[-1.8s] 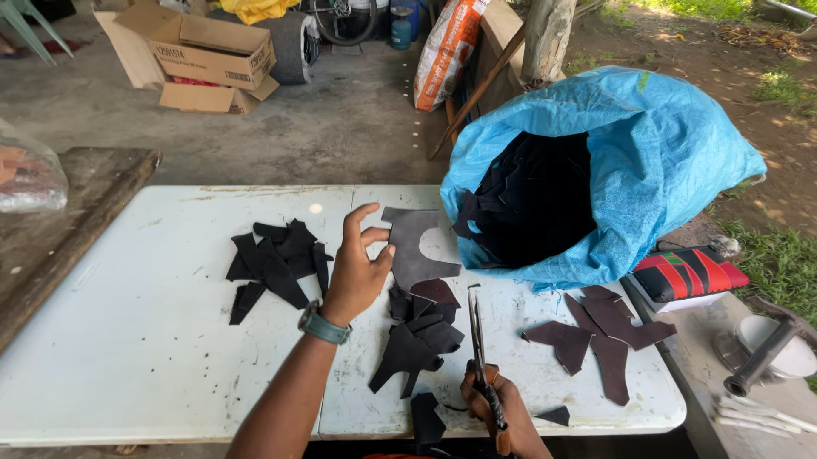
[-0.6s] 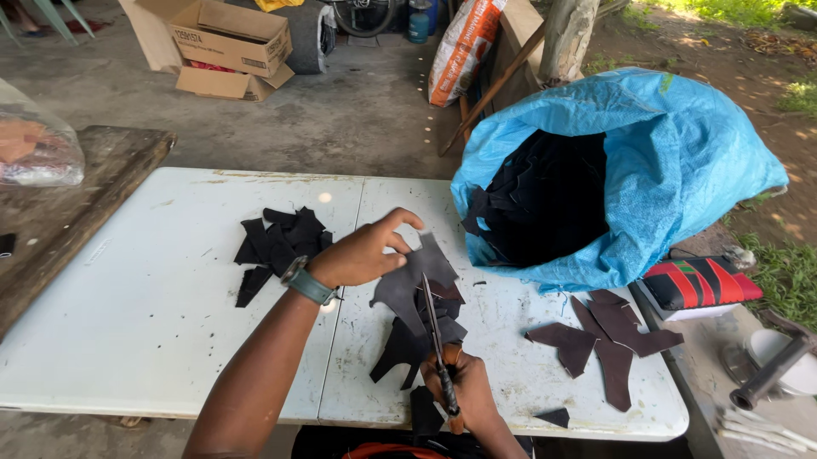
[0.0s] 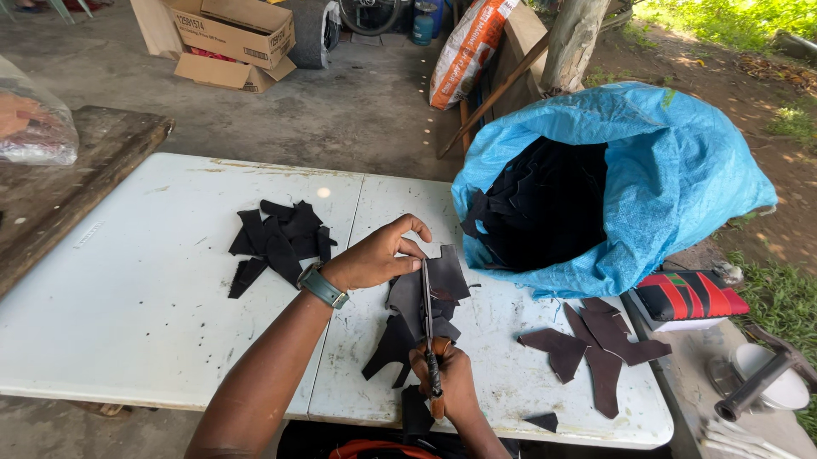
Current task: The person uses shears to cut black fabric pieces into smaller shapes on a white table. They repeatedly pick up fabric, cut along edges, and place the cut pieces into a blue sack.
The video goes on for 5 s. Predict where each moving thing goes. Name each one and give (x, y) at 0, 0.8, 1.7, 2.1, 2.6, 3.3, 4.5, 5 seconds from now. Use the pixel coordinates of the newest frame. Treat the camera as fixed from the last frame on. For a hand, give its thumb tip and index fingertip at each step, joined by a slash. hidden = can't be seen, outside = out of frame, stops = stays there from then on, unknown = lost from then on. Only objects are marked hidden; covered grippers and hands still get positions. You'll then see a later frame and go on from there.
large metal shears: (430, 347) (436, 335) (440, 360) (431, 359) (449, 353) (444, 342) (450, 343) (456, 343)
black fabric piece with U-shaped notch: (424, 283) (424, 273) (422, 293) (423, 295) (404, 243) (430, 253) (437, 283) (443, 294)
left hand: (421, 267)/(429, 242) (418, 278)/(408, 266) (415, 274)/(434, 257) (413, 274)/(441, 261) (403, 261)/(406, 227) (436, 284)/(436, 239) (445, 300)/(445, 261) (452, 321)/(451, 281)
right hand: (414, 352)/(421, 365) (415, 341)/(422, 358) (427, 383)/(431, 383) (414, 371)/(419, 379) (432, 376)/(432, 370) (422, 356)/(425, 350) (428, 350)/(430, 358) (434, 350)/(434, 358)

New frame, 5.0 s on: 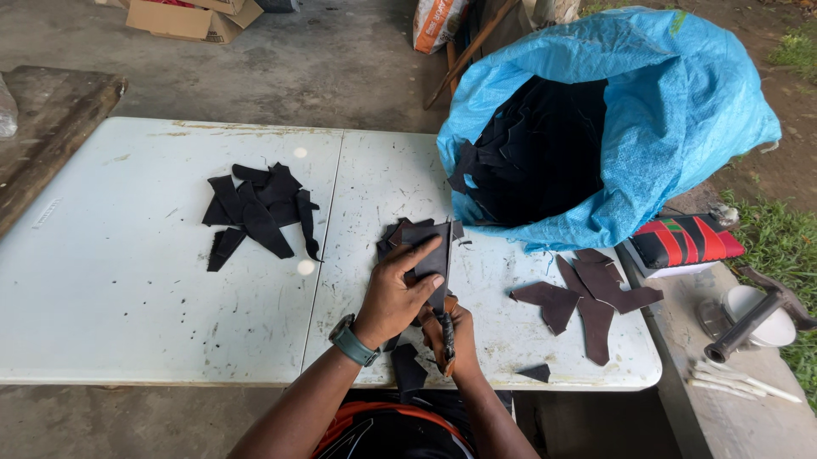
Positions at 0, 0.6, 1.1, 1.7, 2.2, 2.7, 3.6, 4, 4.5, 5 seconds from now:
large metal shears: (446, 303) (468, 302) (496, 304) (493, 301) (509, 266) (520, 252) (448, 308) stops
black fabric piece with U-shaped notch: (430, 255) (344, 218) (282, 182) (282, 182) hidden hidden hidden hidden hidden hidden
small angular black fabric piece: (407, 368) (407, 368) (408, 370) (408, 364) (436, 287) (447, 252) (425, 212) (427, 221) (426, 223) (435, 243)
left hand: (440, 282)/(438, 241) (363, 233)/(338, 188) (406, 389)/(415, 345) (403, 369)/(394, 344) (426, 277)/(425, 284) (440, 281)/(426, 246) (430, 230)/(433, 210) (439, 235)/(440, 207) (438, 241)/(439, 212) (447, 264)/(450, 232)
right hand: (423, 311)/(424, 320) (446, 313)/(445, 321) (476, 312)/(473, 323) (461, 309)/(466, 314) (469, 304)/(469, 276) (471, 261)/(482, 260) (427, 326)/(429, 316) (420, 317)/(425, 309) (418, 314)/(423, 323) (423, 315)/(426, 322)

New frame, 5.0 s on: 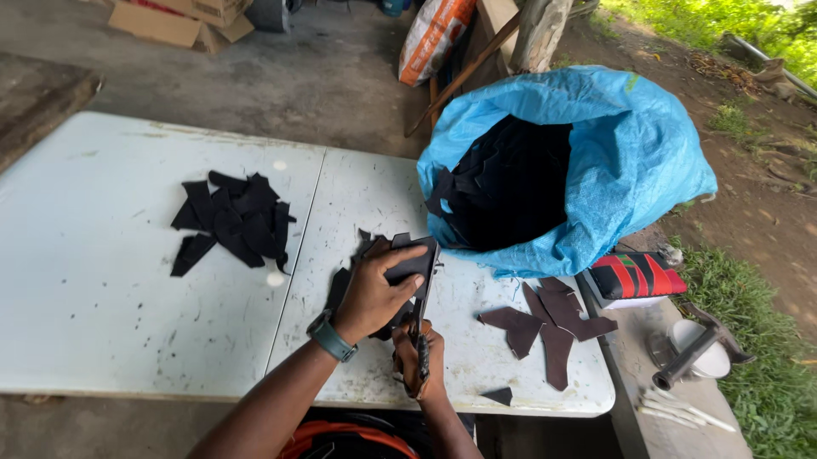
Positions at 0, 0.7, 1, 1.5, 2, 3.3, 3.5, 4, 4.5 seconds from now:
large metal shears: (417, 326) (424, 322) (447, 325) (462, 328) (461, 327) (471, 300) (455, 305) (418, 339) (418, 339)
small angular black fabric piece: (411, 260) (410, 282) (291, 225) (263, 203) hidden hidden hidden hidden hidden
narrow black fabric scrap: hidden hidden hidden hidden (411, 250) (420, 315) (408, 294) (407, 262) (406, 264)
left hand: (422, 280)/(425, 250) (421, 299)/(422, 269) (310, 237)/(288, 204) (364, 296)/(361, 279) (411, 264)/(407, 217) (422, 324)/(411, 307) (409, 284)/(408, 277) (411, 266)/(411, 236) (413, 274)/(413, 243)
right hand: (397, 331)/(400, 338) (402, 328)/(403, 341) (424, 333)/(425, 345) (439, 335)/(440, 348) (437, 331)/(439, 344) (440, 306)/(434, 315) (434, 320)/(428, 317) (398, 353)/(399, 342) (397, 348)/(401, 356)

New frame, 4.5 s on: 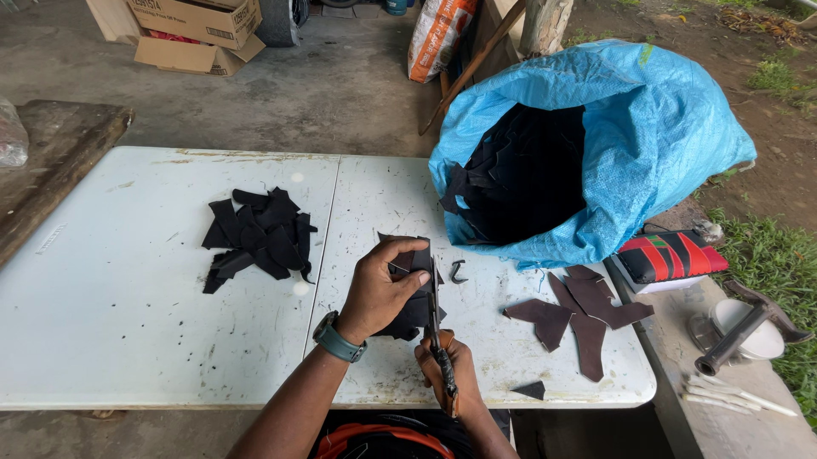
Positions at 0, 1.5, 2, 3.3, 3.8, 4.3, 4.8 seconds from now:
large metal shears: (437, 339) (466, 337) (434, 339) (440, 333) (473, 303) (430, 336) (435, 330)
curved black fabric piece: hidden (393, 259) (421, 252) (420, 292) (417, 277) (414, 245) (422, 248)
left hand: (427, 275)/(426, 244) (385, 256)/(369, 226) (421, 272)/(420, 243) (433, 286)/(421, 249) (417, 296)/(412, 269) (419, 265)/(420, 235) (426, 268)/(425, 236)
right hand: (416, 349)/(421, 357) (444, 346)/(448, 351) (415, 362)/(414, 356) (413, 341)/(424, 363) (450, 314)/(445, 327) (408, 347)/(409, 340) (411, 338)/(416, 351)

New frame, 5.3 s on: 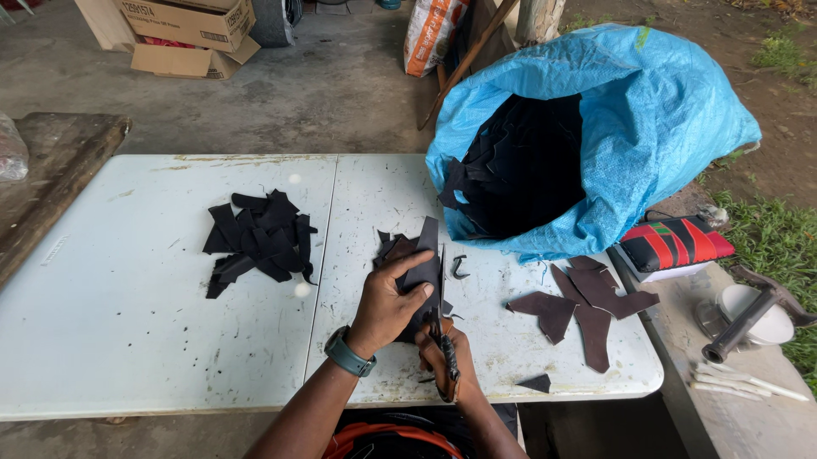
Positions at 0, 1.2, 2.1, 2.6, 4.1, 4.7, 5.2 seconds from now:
large metal shears: (440, 324) (483, 325) (483, 333) (461, 329) (475, 330) (462, 334) (442, 333)
curved black fabric piece: (425, 265) (279, 213) hidden hidden hidden hidden hidden
pointed brown fabric piece: (400, 249) (400, 249) (423, 257) hidden (594, 277) stops
left hand: (431, 287)/(433, 253) (374, 288)/(372, 268) (393, 270)/(400, 255) (551, 349)/(543, 314) (395, 270)/(386, 244) (397, 257)/(384, 209) (398, 275)/(391, 244)
right hand: (418, 334)/(423, 343) (459, 327)/(463, 342) (458, 339)/(463, 344) (467, 343)/(451, 329) (452, 337)/(459, 345) (444, 348)/(445, 350) (419, 345)/(426, 355)

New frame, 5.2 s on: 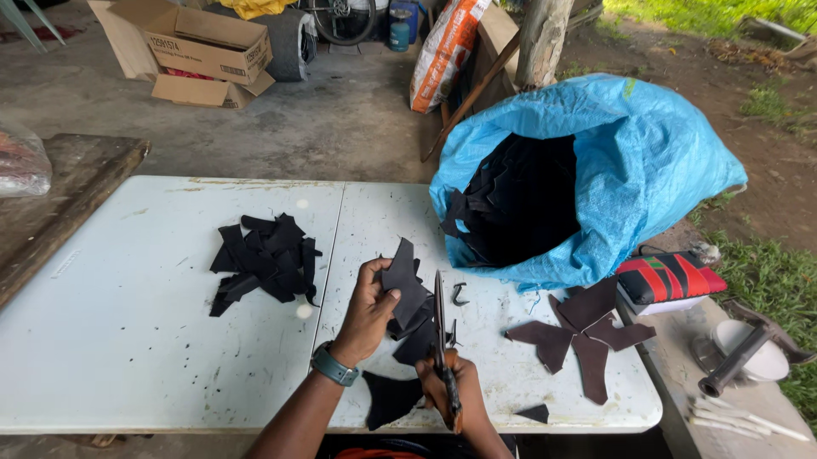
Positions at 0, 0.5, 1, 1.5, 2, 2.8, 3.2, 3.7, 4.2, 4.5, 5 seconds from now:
large metal shears: (442, 352) (425, 345) (437, 350) (438, 343) (423, 337) (428, 348) (431, 349) (434, 351) (435, 346) (440, 347) (451, 342)
star-shaped black fabric piece: (405, 280) (407, 285) (387, 266) (399, 272) (404, 281) (412, 279) (413, 286) (417, 270) (417, 283) (421, 300) (402, 298)
left hand: (400, 293)/(394, 264) (404, 294)/(405, 266) (391, 280)/(385, 256) (397, 283)/(384, 253) (402, 301)/(395, 278) (414, 293)/(417, 262) (415, 301)/(417, 270) (419, 288)/(418, 256) (425, 303)/(425, 271) (429, 319)/(429, 288) (410, 302)/(408, 272)
right hand: (418, 364)/(425, 374) (405, 352)/(412, 364) (419, 364)/(419, 366) (416, 354)/(416, 359) (405, 350)/(408, 362) (410, 363)/(411, 362) (410, 362)/(414, 368) (414, 366)/(421, 377) (417, 363)/(420, 371) (420, 357)/(424, 364) (426, 352)/(434, 368)

